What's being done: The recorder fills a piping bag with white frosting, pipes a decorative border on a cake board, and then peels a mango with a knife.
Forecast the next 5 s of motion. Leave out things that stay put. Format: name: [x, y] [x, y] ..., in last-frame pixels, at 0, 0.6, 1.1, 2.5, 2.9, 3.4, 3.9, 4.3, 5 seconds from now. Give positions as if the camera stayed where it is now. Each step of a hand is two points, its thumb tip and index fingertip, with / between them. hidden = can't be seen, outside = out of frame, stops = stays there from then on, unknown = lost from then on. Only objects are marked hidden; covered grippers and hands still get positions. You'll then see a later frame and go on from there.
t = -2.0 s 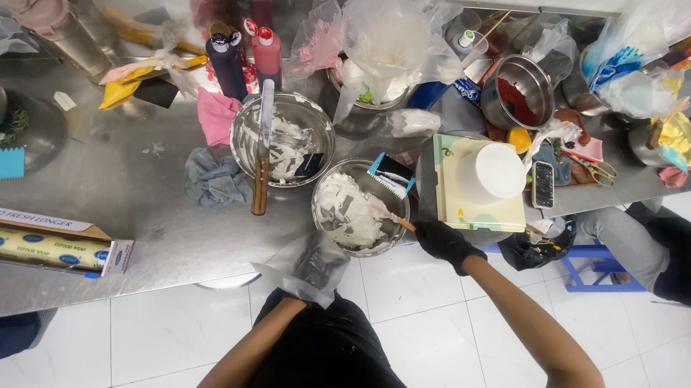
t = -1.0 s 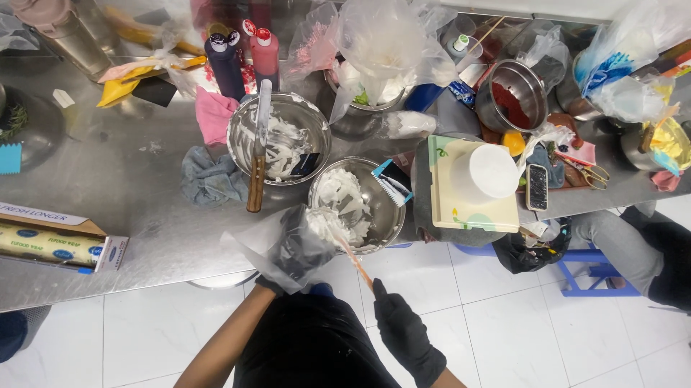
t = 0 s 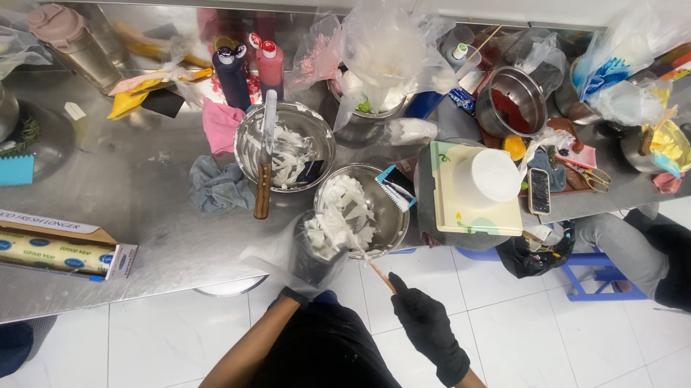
clear piping bag with white frosting: [302, 250] [300, 265] [316, 265] [309, 239] [308, 238] [313, 238] [308, 239] [304, 239] [293, 245]
orange-handled rubber spatula: [365, 257] [374, 290] [377, 246] [362, 217] [365, 214] [356, 280] [390, 259] [379, 275] [398, 258]
left hand: [334, 246]/[320, 225] [328, 272]/[309, 234] [326, 270]/[320, 237] [314, 235]/[309, 210] [317, 248]/[311, 215] [353, 262]/[335, 214] [350, 253]/[319, 207] [349, 252]/[309, 203] [284, 232]/[292, 220]
right hand: [396, 304]/[396, 293] [434, 320]/[415, 289] [396, 256]/[398, 267] [377, 228]/[374, 229] [380, 237]/[370, 229] [384, 319]/[377, 293] [442, 323]/[434, 285] [443, 325]/[420, 285] [441, 309]/[431, 289]

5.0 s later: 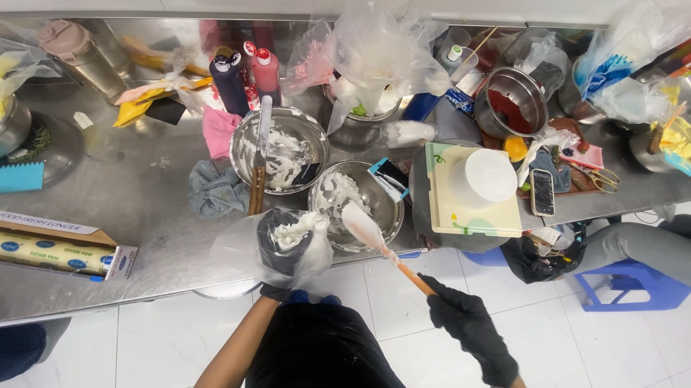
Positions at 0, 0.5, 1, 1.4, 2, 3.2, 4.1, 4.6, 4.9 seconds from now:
clear piping bag with white frosting: [289, 246] [303, 257] [306, 247] [308, 244] [307, 243] [303, 243] [300, 273] [315, 256] [346, 285]
orange-handled rubber spatula: [391, 255] [370, 278] [344, 225] [352, 225] [358, 217] [362, 280] [383, 242] stops
left hand: [279, 232]/[289, 221] [338, 273]/[300, 222] [312, 238]/[310, 216] [311, 236]/[306, 211] [301, 226]/[303, 208] [329, 270]/[304, 215] [316, 287]/[300, 253] [290, 257]/[302, 248] [331, 265]/[343, 255]
right hand: [435, 305]/[425, 286] [416, 302]/[400, 279] [355, 240]/[351, 237] [370, 240]/[354, 238] [371, 226]/[365, 224] [405, 317]/[391, 290] [354, 279]/[349, 268] [369, 270]/[360, 237] [363, 253]/[359, 238]

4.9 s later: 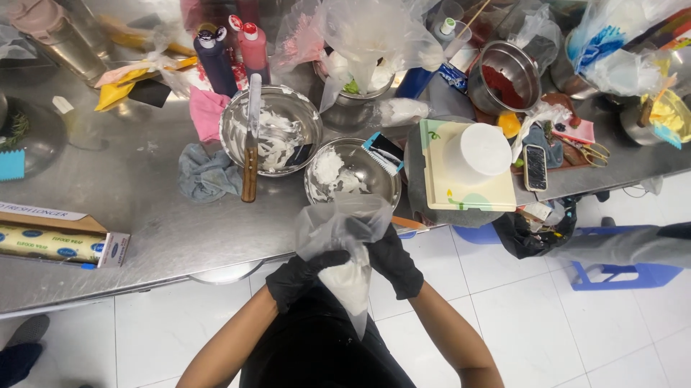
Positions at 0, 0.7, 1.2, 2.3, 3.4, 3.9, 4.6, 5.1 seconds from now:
clear piping bag with white frosting: [345, 264] [308, 230] [309, 244] [309, 277] [184, 289] [165, 287] [173, 293] [167, 339]
black-handled scissors: hidden hidden hidden hidden hidden hidden [271, 252] [189, 283]
left hand: [330, 245]/[341, 236] [293, 199]/[302, 200] [259, 205]/[268, 227] [306, 286]/[306, 263] [145, 295]/[175, 273] [97, 293]/[136, 302] [92, 303]/[142, 308] [121, 370]/[133, 361]
right hand: [362, 232]/[357, 218] [359, 254]/[358, 212] [352, 271]/[350, 260] [318, 277]/[311, 273] [292, 275]/[293, 273] [296, 281]/[296, 284] [280, 293]/[263, 266] [203, 303]/[183, 298]

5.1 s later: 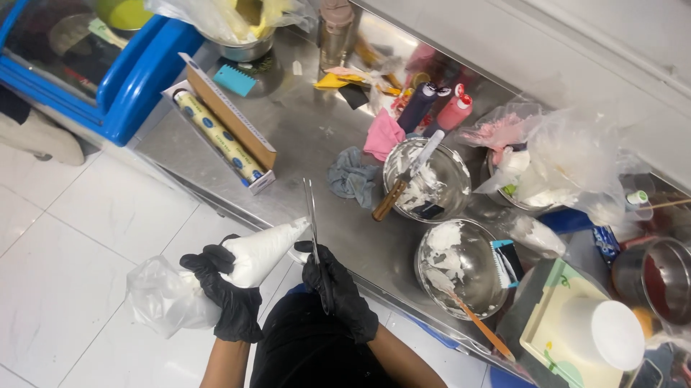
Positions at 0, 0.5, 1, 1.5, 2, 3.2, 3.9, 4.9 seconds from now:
clear piping bag with white frosting: [243, 262] [226, 270] [229, 266] [365, 275] [451, 342] outside outside outside
black-handled scissors: [316, 242] [289, 244] [329, 229] [353, 224] stops
white cake on square board and turntable: [588, 332] [588, 332] [588, 332] [588, 332] [588, 332] [588, 332] [588, 332] [568, 318]
left hand: [205, 258]/[215, 259] [229, 269]/[204, 263] [204, 260]/[209, 259] [331, 269]/[325, 248] [433, 313]/[449, 332] outside [507, 365]/[509, 368] [484, 363]/[491, 364]
right hand: [312, 263]/[299, 248] [287, 265]/[279, 255] [325, 254]/[328, 237] [368, 307]/[379, 271] [467, 363]/[505, 327] outside outside outside

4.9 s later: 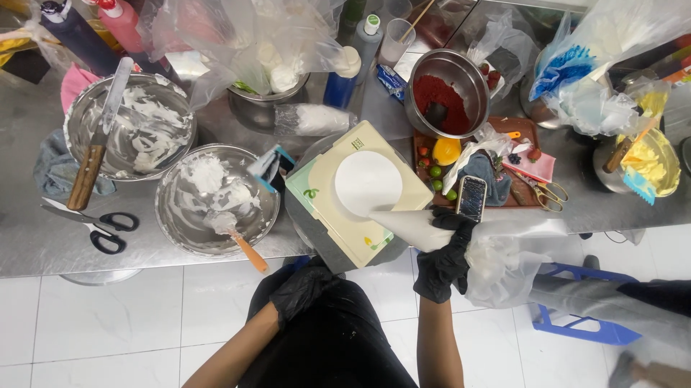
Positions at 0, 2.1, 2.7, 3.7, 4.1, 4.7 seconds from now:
clear piping bag with white frosting: [432, 233] [496, 270] [481, 257] hidden hidden [494, 241]
blue and black cake scrapers: [270, 168] hidden hidden [193, 290] [144, 232] [148, 236]
left hand: [323, 272]/[334, 268] [304, 179]/[275, 161] [306, 223]/[261, 207] [172, 290]/[158, 274] [113, 229]/[103, 220] [120, 233]/[126, 225]
right hand: [468, 224]/[447, 219] [563, 321]/[548, 306] [512, 248]/[503, 240] unknown

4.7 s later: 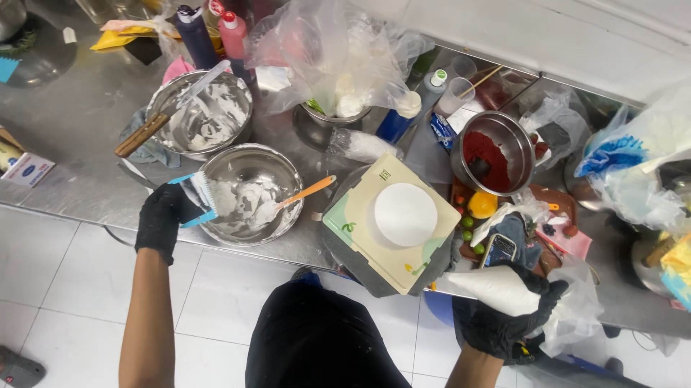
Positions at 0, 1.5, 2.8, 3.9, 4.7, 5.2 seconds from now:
clear piping bag with white frosting: [505, 293] [254, 306] [65, 307] [77, 330] [39, 351] [79, 346]
black-handled scissors: [138, 177] [138, 177] [127, 186] [135, 242] [118, 240] [157, 249]
blue and black cake scrapers: [194, 199] [211, 197] stops
left hand: [173, 191]/[179, 186] [219, 284]/[256, 256] [51, 307]/[85, 276] [87, 297]/[115, 284] [84, 310]/[129, 291] [118, 332]/[135, 301]
right hand: [563, 289]/[531, 273] [326, 283]/[312, 266] [140, 207]/[135, 209] [144, 277]/[140, 264] [116, 282]/[110, 244] [140, 275]/[139, 245]

